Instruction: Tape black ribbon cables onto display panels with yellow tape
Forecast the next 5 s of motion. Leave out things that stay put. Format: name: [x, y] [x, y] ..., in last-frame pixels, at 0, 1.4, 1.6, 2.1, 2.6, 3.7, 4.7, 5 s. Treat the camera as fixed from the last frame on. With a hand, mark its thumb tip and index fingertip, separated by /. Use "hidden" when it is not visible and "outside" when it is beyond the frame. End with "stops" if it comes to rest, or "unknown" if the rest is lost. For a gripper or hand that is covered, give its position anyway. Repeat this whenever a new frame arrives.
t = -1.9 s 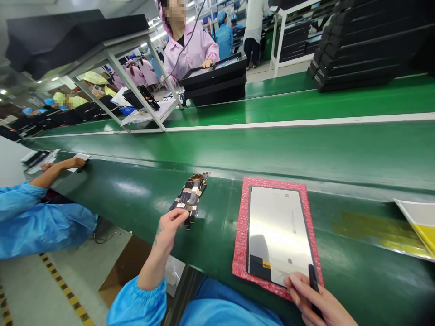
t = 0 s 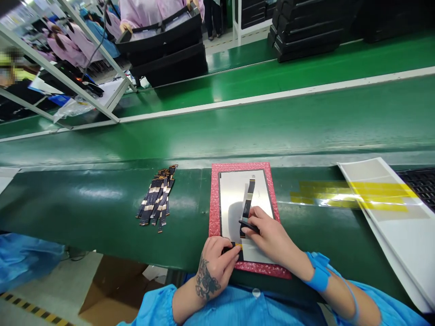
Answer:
black ribbon cable: [247, 206] [240, 214] [241, 214] stops
black tweezers: [249, 226] [243, 236] [243, 236] [242, 237] [259, 225] [344, 193] [357, 223] [320, 256]
small piece of yellow tape: hidden hidden hidden hidden hidden [301, 192] [304, 213] [275, 247]
left hand: [234, 254]/[241, 247] [230, 257]/[238, 252] [230, 260]/[238, 251] [231, 262]/[239, 250] [232, 259]/[240, 247] [295, 224]/[294, 201] [283, 220]/[289, 197] [232, 235]/[240, 220]
right hand: [245, 227]/[248, 235] [243, 237]/[245, 245] [242, 237]/[246, 245] [243, 238]/[245, 245] [249, 228]/[250, 230] [322, 191]/[324, 191] [338, 217]/[342, 214] [305, 249]/[311, 248]

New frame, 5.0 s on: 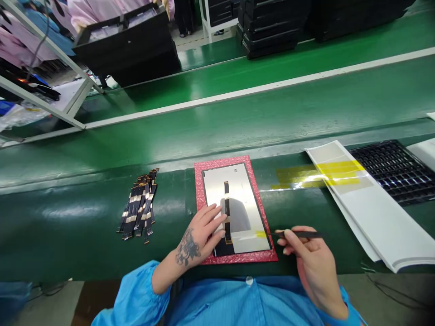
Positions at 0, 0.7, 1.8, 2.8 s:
black tweezers: [299, 235] [258, 240] [259, 239] [275, 248]
small piece of yellow tape: [261, 235] [229, 241] stops
left hand: [220, 231]/[227, 215] [223, 249]/[225, 228] [222, 256]/[229, 245] [226, 258]/[229, 240]
right hand: [286, 231]/[292, 228] [244, 238]/[252, 237] [245, 238]/[252, 238] [257, 243]/[260, 238]

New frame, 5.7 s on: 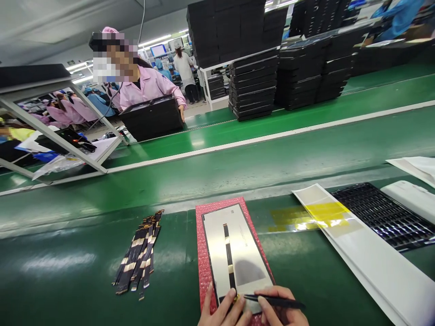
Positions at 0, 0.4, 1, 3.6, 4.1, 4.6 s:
black tweezers: hidden hidden [292, 279] hidden [260, 265] [242, 232]
left hand: [244, 325]/[248, 312] outside/[239, 307] [194, 298]/[192, 268] unknown

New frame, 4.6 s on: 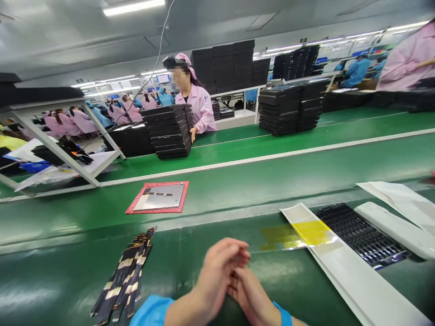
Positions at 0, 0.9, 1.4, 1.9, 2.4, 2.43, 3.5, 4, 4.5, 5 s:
black tweezers: [233, 250] [214, 210] [215, 207] [215, 208] [214, 207] [214, 206] [215, 212] stops
left hand: [239, 248]/[246, 249] [210, 221]/[213, 208] [209, 216]/[210, 216] [207, 217]/[208, 218] [207, 216]/[208, 217] [207, 216]/[208, 217] [212, 219]/[214, 214] stops
right hand: [231, 255]/[225, 260] [210, 208]/[208, 204] [211, 207]/[211, 202] [212, 208]/[210, 202] [211, 209]/[210, 203] [211, 209]/[210, 203] [214, 214]/[209, 209] stops

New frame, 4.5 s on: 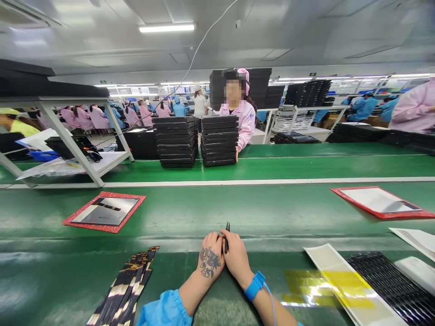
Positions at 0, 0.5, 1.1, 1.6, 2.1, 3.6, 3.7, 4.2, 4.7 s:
left hand: [222, 246]/[225, 241] [222, 246]/[225, 242] [217, 246]/[220, 236] [214, 244]/[216, 236] unknown

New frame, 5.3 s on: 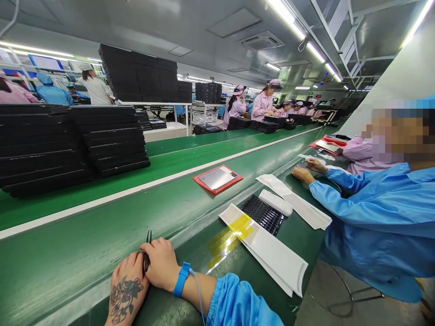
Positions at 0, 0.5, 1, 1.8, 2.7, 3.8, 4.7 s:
black tweezers: [148, 251] [147, 251] [147, 251] [147, 250] [147, 251] [198, 188] [200, 225]
display panel on pink bubble wrap: [218, 179] [218, 179] [218, 179] [218, 179] [218, 179] [175, 198] [163, 231]
left hand: [141, 265]/[146, 259] [140, 265]/[145, 259] [140, 265]/[145, 263] [143, 263]/[145, 260] [141, 264]/[144, 258] [154, 257]/[152, 275] [157, 269]/[152, 279]
right hand: [144, 260]/[140, 252] [143, 260]/[140, 253] [143, 258]/[140, 253] [143, 256]/[140, 251] [143, 257]/[139, 251] [193, 191]/[197, 189] [184, 226]/[195, 230]

